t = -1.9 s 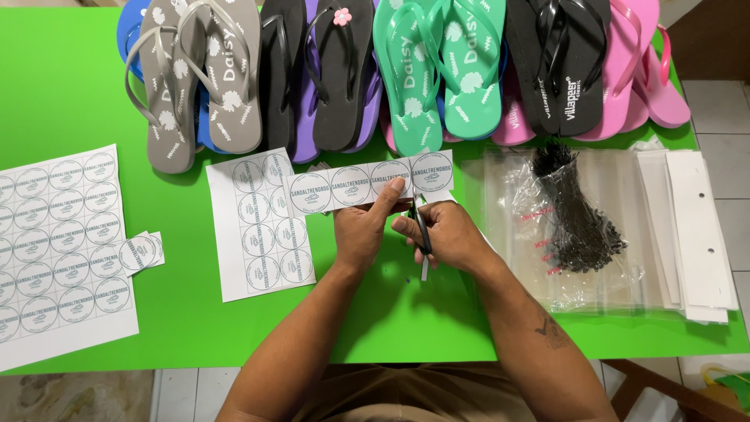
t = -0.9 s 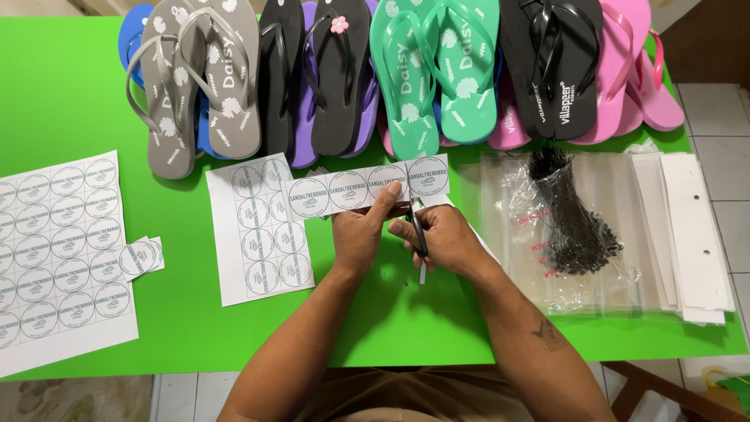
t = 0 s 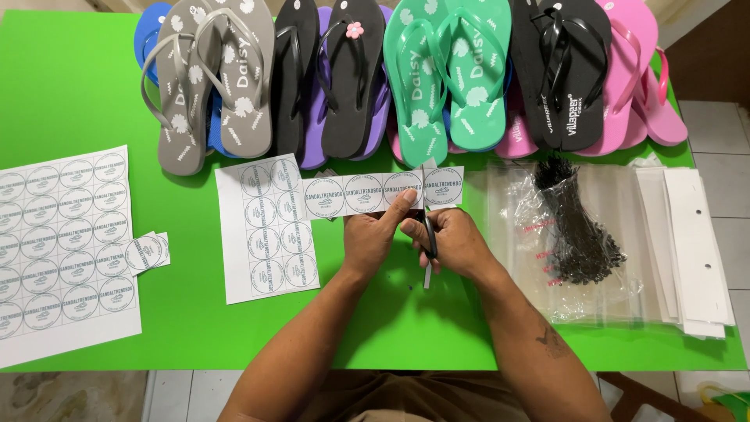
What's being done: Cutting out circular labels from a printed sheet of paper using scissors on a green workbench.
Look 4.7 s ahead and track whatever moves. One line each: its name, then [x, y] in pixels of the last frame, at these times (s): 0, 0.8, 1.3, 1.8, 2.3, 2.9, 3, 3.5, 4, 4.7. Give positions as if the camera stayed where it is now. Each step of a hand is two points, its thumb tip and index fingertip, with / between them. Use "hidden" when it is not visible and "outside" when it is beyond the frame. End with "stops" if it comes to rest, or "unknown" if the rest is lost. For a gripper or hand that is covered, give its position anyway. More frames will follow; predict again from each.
black-handled scissors: [428, 225] [438, 215] [472, 192] [475, 195] [488, 188] [433, 218] [422, 226] [422, 233] stops
paper strip of round labels: [383, 192] [347, 193] [387, 200] [395, 186] [403, 188] [361, 166] [360, 167] [387, 180] [395, 186] [396, 186]
left hand: [412, 196]/[404, 194] [395, 196]/[388, 198] [446, 198]/[431, 212] [402, 188]/[402, 201] [414, 191]/[410, 207] [375, 175]/[373, 177] [375, 174]/[371, 176] [401, 190]/[393, 183] [410, 192]/[408, 193] [413, 191]/[410, 193]
right hand: [399, 222]/[417, 248] [435, 189]/[416, 231] [437, 192]/[457, 174] [438, 192]/[462, 169] [449, 183]/[475, 163] [409, 230]/[416, 235] [406, 237]/[417, 255] [402, 236]/[415, 258] [399, 235]/[411, 258] [400, 236]/[410, 255]

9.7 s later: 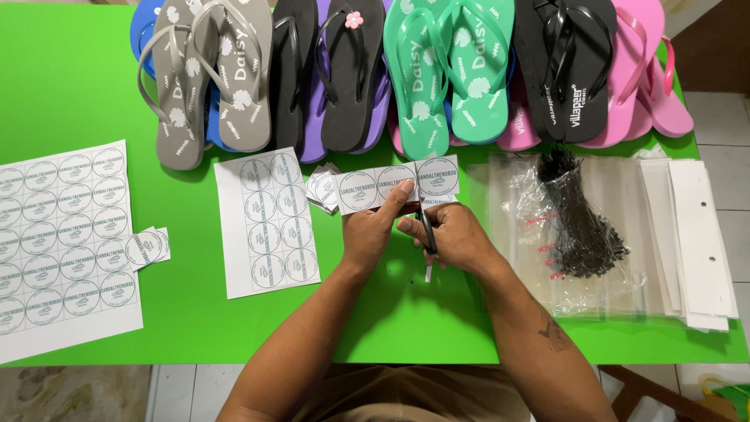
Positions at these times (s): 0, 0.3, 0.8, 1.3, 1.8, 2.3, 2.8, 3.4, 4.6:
black-handled scissors: [424, 220] [426, 218] [424, 216] [459, 201] [474, 186] [544, 162] [530, 162] [518, 166] [518, 164]
paper strip of round labels: [397, 185] [400, 187] [397, 189] [356, 179] [422, 182] [500, 135] [483, 140] [475, 147] [470, 145]
square cut paper label: [437, 200] [437, 200] [437, 200] [437, 200] [437, 200] [437, 200] [437, 200] [439, 210] [331, 186]
square cut paper label: hidden hidden hidden [439, 186] [439, 186] [439, 186] [448, 196] hidden [332, 183]
left hand: [415, 188]/[403, 180] [420, 188]/[406, 178] [417, 189]/[404, 184] [395, 180]/[387, 177] [443, 210]/[432, 200] [445, 199]/[416, 178] [429, 206]/[437, 199] [431, 228]/[425, 194] [339, 208]/[317, 161]
right hand: [398, 220]/[417, 245] [399, 219]/[416, 243] [397, 217]/[415, 245] [432, 201]/[438, 227] [438, 184]/[466, 168] [512, 147]/[535, 156] [494, 149]/[519, 155] [484, 153]/[508, 158] [480, 151]/[507, 156]

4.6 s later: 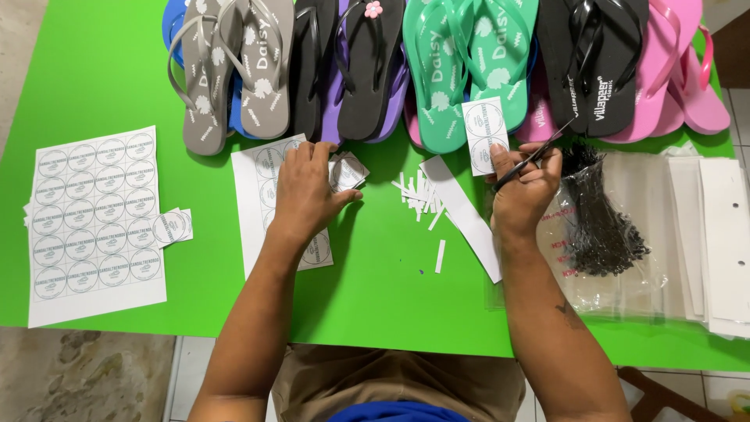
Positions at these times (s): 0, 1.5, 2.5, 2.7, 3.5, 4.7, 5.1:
black-handled scissors: [534, 156] [428, 221] [431, 221] [431, 220] [428, 215] stops
paper strip of round labels: [486, 136] [386, 152] [419, 170] [419, 170] [416, 168] [413, 165] [410, 165]
left hand: [354, 195]/[333, 149] [380, 159]/[379, 157] [413, 174]/[410, 173] [413, 174]/[410, 173] [411, 171]/[408, 171] [410, 168]/[405, 168] [406, 164]/[402, 166]
right hand: [496, 142]/[523, 147] [409, 228]/[430, 255] [404, 221]/[419, 248] stops

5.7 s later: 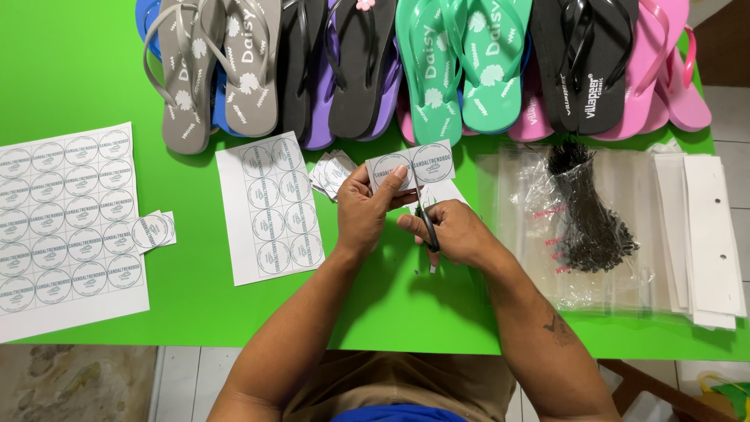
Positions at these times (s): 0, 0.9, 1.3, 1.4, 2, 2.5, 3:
paper strip of round labels: [410, 168] [412, 173] [413, 172] [413, 173] [414, 177] [414, 177] [407, 183]
left hand: [404, 166]/[399, 166] [406, 169]/[400, 172] [404, 168]/[398, 172] [405, 167]/[399, 172] [407, 170]/[401, 174] [407, 172]/[400, 174] [417, 179]/[396, 161]

